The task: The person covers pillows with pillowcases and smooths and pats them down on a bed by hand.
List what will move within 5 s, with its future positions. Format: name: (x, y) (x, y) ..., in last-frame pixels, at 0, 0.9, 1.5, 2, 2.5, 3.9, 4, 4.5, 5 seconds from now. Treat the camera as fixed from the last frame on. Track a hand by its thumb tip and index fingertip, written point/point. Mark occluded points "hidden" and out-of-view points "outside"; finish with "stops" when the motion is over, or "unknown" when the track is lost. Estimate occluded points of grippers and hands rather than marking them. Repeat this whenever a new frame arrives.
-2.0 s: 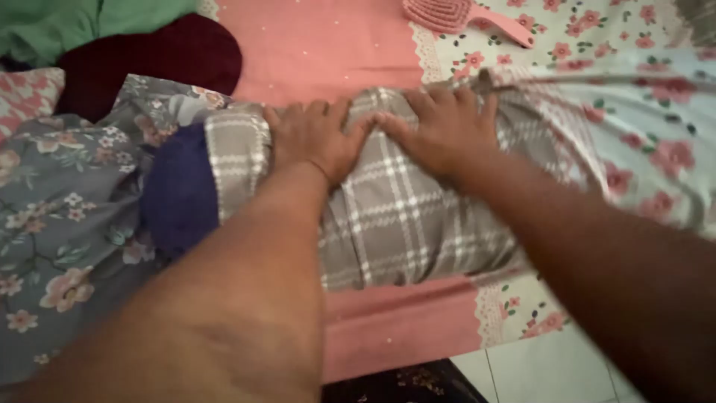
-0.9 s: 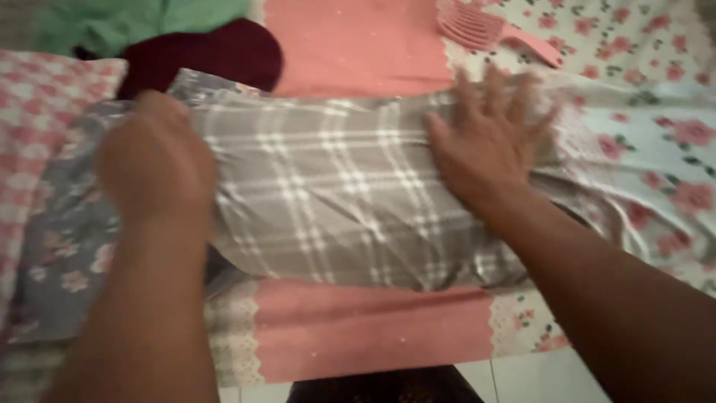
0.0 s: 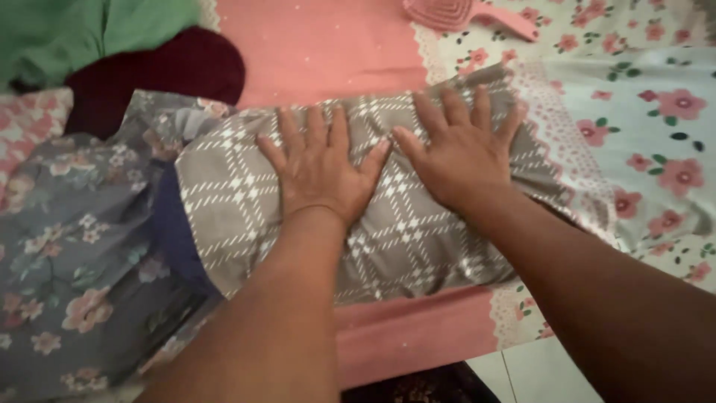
bolster pillow in grey plaid and floral case: (431, 188) (428, 189) (443, 178) (443, 181) (448, 174) (450, 176) (450, 176) (446, 171) (437, 179)
left hand: (384, 142)/(334, 101) (385, 151)/(338, 113) (392, 170)/(349, 118) (392, 173)/(349, 121) (396, 162)/(355, 113) (389, 147)/(346, 98) (395, 147)/(348, 98) (392, 148)/(345, 106) (401, 162)/(356, 105)
right hand: (398, 130)/(421, 89) (393, 137)/(422, 91) (398, 129)/(429, 88) (398, 137)/(428, 89) (436, 113)/(462, 82) (405, 265)/(396, 163) (390, 243)/(386, 162) (414, 130)/(437, 104) (407, 131)/(442, 89)

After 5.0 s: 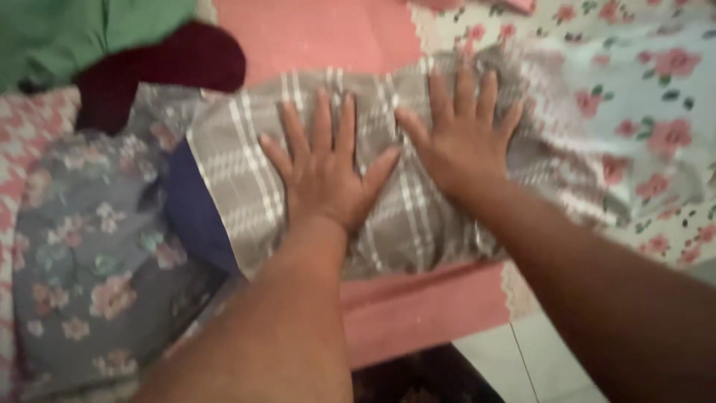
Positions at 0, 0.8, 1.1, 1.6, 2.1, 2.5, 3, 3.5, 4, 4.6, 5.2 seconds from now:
bolster pillow in grey plaid and floral case: (434, 168) (440, 164) (439, 179) (439, 173) (431, 164) (419, 162) (422, 177) (426, 167) (430, 163) (432, 149) (424, 154)
left hand: (395, 152)/(346, 93) (389, 144)/(349, 93) (383, 158)/(341, 106) (382, 155)/(338, 102) (382, 151)/(340, 98) (375, 149)/(335, 99) (378, 165)/(339, 114) (378, 156)/(340, 108) (378, 152)/(340, 101) (380, 141)/(340, 91) (376, 138)/(335, 91)
right hand: (400, 118)/(436, 72) (418, 109)/(448, 60) (406, 146)/(445, 91) (402, 139)/(441, 80) (406, 129)/(439, 74) (403, 123)/(434, 71) (408, 138)/(442, 84) (398, 143)/(439, 82) (399, 152)/(437, 84) (404, 146)/(434, 75) (426, 111)/(466, 64)

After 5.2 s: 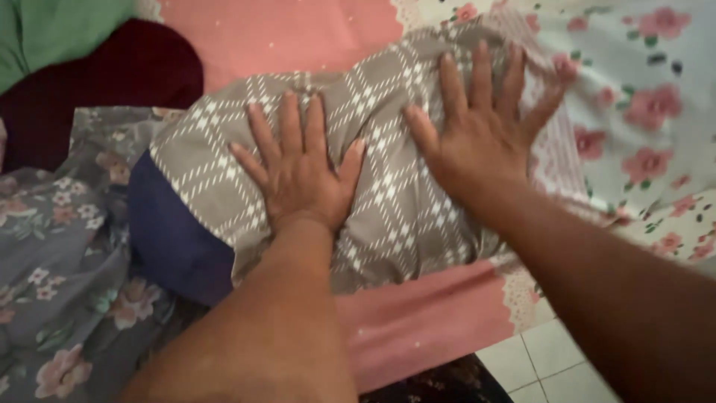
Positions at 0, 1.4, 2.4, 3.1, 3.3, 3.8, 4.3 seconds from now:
bolster pillow in grey plaid and floral case: (412, 159) (419, 171) (397, 159) (414, 180) (412, 177) (413, 166) (409, 162)
left hand: (359, 145)/(311, 97) (365, 144)/(313, 98) (64, 121)/(70, 116) (371, 200)/(331, 140) (370, 198)/(334, 135) (370, 188)/(331, 121) (369, 184)/(333, 117)
right hand: (411, 113)/(450, 58) (406, 103)/(443, 55) (349, 176)/(358, 110) (361, 174)/(396, 103) (356, 161)/(383, 91) (364, 164)/(389, 87) (364, 152)/(388, 79)

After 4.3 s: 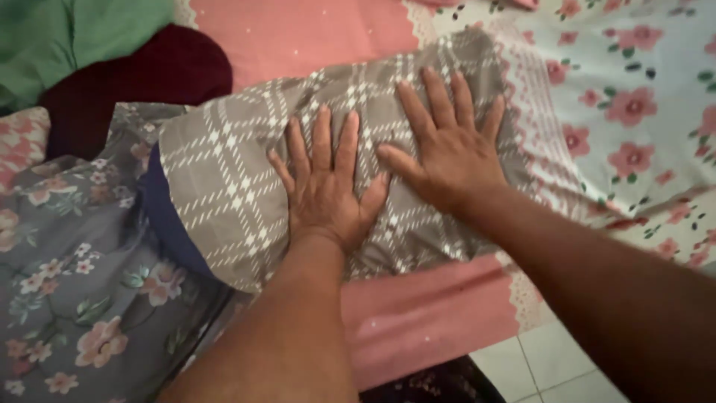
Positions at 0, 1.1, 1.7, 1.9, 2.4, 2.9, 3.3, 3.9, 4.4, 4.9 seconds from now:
bolster pillow in grey plaid and floral case: (423, 162) (455, 120) (434, 156) (434, 174) (433, 167) (443, 84) (435, 156) (416, 170) (421, 186) (433, 169)
right hand: (382, 150)/(406, 84) (491, 110)/(498, 96) (397, 102)/(418, 56) (407, 104)/(421, 94) (415, 89)/(449, 75) (551, 73)/(546, 50) (413, 128)/(461, 62) (382, 103)/(427, 112) (389, 131)/(426, 76) (393, 136)/(423, 74)

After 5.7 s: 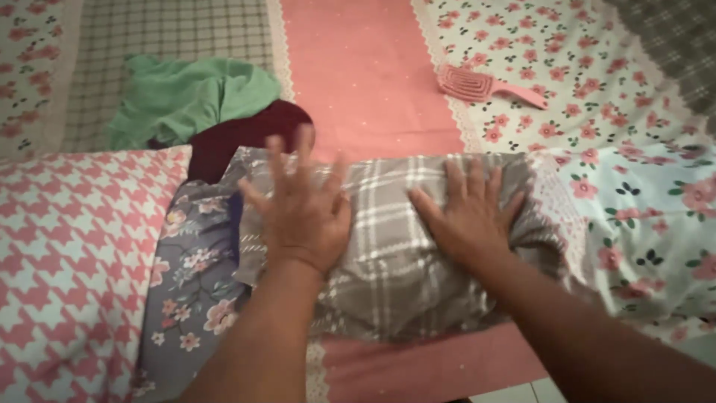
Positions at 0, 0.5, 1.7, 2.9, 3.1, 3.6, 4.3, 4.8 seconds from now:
bolster pillow in grey plaid and floral case: (459, 241) (466, 245) (449, 237) (448, 226) (451, 230) (467, 223) (482, 214) (458, 218)
left hand: (353, 197)/(338, 155) (368, 205)/(347, 167) (364, 203)/(341, 169) (309, 143)/(286, 152) (288, 125)/(276, 136) (335, 152)/(329, 126) (397, 127)/(356, 138) (367, 156)/(343, 174)
right hand: (414, 193)/(450, 163) (408, 203)/(442, 159) (390, 195)/(426, 155) (429, 146)/(453, 158) (450, 130)/(479, 159) (433, 173)/(454, 147) (517, 133)/(546, 156) (444, 169)/(457, 138)

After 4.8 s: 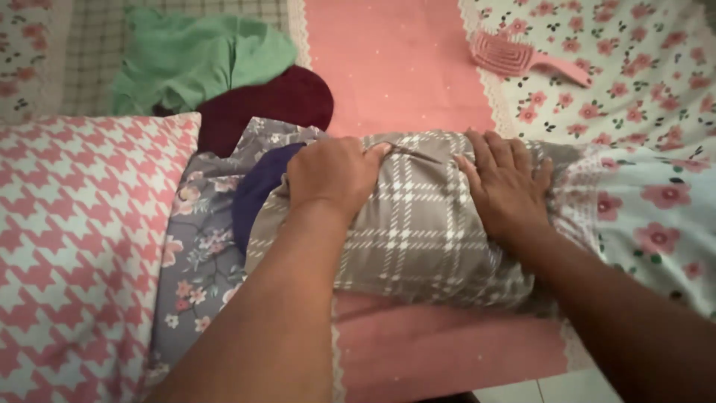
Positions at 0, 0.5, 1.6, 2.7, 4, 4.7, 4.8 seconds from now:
bolster pillow in grey plaid and floral case: (470, 218) (465, 225) (475, 225) (488, 249) (484, 248) (481, 242) (475, 237)
left hand: (381, 149)/(352, 165) (334, 121)/(299, 129) (380, 134)/(353, 104) (401, 187)/(342, 152) (388, 181)/(339, 150) (381, 177)/(341, 157) (361, 166)/(323, 154)
right hand: (458, 166)/(471, 135) (455, 178)/(470, 147) (458, 161)/(480, 141) (459, 195)/(485, 157) (424, 194)/(450, 156) (411, 188)/(440, 155) (429, 167)/(451, 152)

